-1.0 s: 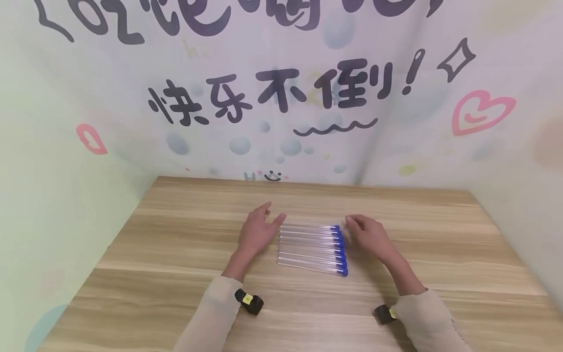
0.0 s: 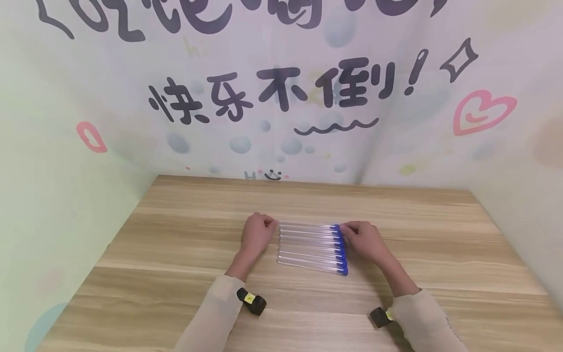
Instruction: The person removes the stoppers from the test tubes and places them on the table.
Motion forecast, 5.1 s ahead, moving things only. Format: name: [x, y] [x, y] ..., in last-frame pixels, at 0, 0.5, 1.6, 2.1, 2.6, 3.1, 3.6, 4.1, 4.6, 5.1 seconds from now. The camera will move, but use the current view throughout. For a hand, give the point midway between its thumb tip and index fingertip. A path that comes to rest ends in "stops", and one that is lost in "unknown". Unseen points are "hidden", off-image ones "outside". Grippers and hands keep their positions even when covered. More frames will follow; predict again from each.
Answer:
clear glass test tube: [307, 225] [307, 225] [311, 213] stops
blue stopper: [335, 227] [336, 227] [342, 216] stops
left hand: [276, 222] [276, 222] [282, 213] [283, 209] [283, 207] [286, 210] [289, 214] stops
right hand: [341, 226] [341, 226] [344, 217] [340, 210] stops

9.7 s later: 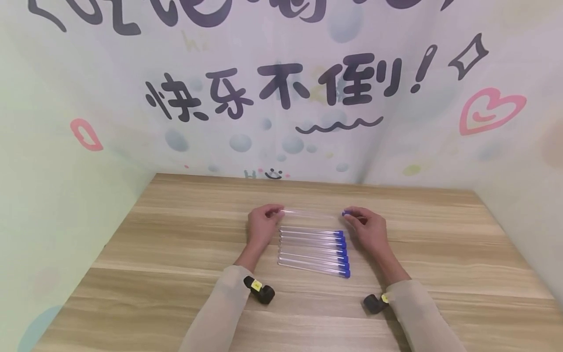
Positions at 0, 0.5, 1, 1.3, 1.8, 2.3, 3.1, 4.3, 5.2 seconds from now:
left hand: [283, 210] [283, 211] [283, 211] [283, 211] [283, 211] [283, 211] [284, 212] [283, 219] [285, 224]
right hand: [344, 213] [344, 216] [344, 216] [344, 216] [344, 216] [344, 216] [343, 214] [350, 216] [342, 228]

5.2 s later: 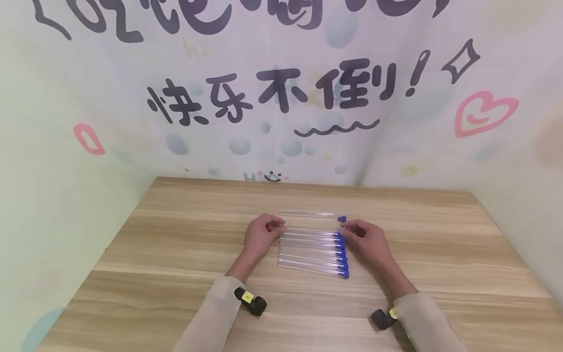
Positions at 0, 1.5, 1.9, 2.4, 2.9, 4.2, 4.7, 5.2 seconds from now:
blue stopper: [339, 235] [338, 232] [338, 231] [339, 230] [342, 223] stops

